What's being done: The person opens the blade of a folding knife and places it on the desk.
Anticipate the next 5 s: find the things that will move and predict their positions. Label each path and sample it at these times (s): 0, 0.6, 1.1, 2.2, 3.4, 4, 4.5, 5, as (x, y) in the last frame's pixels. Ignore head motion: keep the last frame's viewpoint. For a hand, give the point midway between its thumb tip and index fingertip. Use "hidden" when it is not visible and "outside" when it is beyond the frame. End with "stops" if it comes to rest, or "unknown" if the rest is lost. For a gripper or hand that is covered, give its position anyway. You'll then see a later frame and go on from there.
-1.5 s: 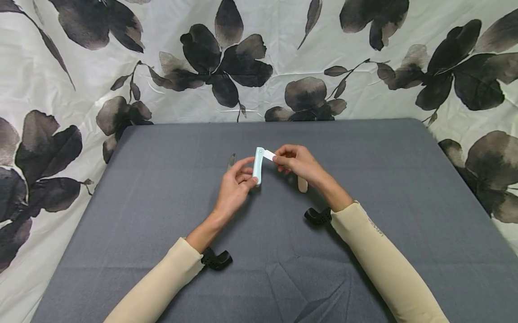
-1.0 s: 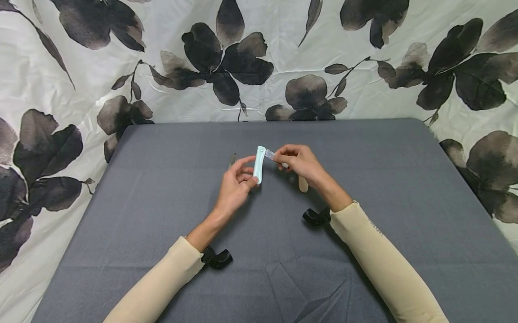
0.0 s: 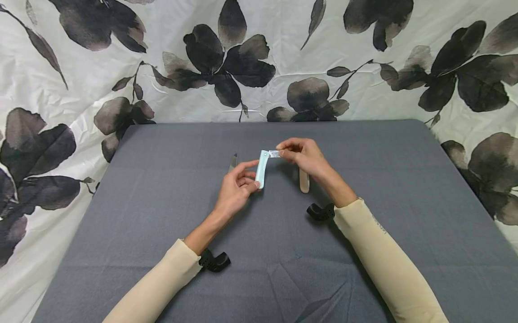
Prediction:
light blue folding knife: (262, 164) (267, 164) (267, 162) (270, 166) (264, 166) (262, 170) (260, 176) (260, 179)
left hand: (265, 173) (269, 176) (269, 175) (272, 181) (267, 183) (267, 187) (265, 193) (266, 194)
right hand: (284, 150) (289, 139) (288, 136) (282, 138) (276, 142) (273, 149) (271, 157) (271, 160)

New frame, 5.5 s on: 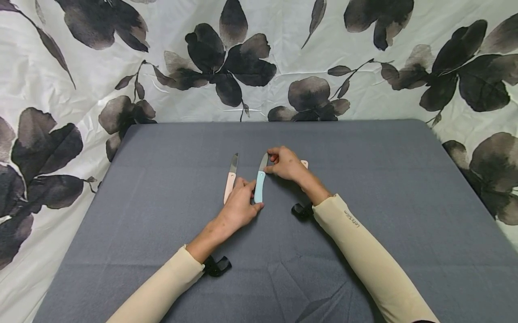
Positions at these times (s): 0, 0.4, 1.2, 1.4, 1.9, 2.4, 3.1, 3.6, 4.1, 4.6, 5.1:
pink folding knife: (304, 176) (304, 176) (304, 176) (304, 176) (304, 176) (304, 173) (297, 178) (297, 176) (294, 169) (292, 163) (293, 161)
left hand: (267, 193) (268, 191) (292, 189) (298, 190) (305, 187) (305, 184) (304, 187) (305, 182) (302, 176) (301, 172) (301, 169)
right hand: (272, 160) (273, 158) (294, 153) (298, 154) (307, 157) (307, 161) (307, 166) (307, 162) (302, 157) stops

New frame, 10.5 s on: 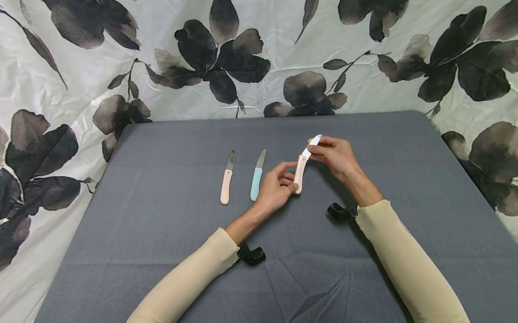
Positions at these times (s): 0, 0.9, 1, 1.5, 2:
left hand: (305, 174) (309, 179) (309, 179) (312, 183) (310, 186)

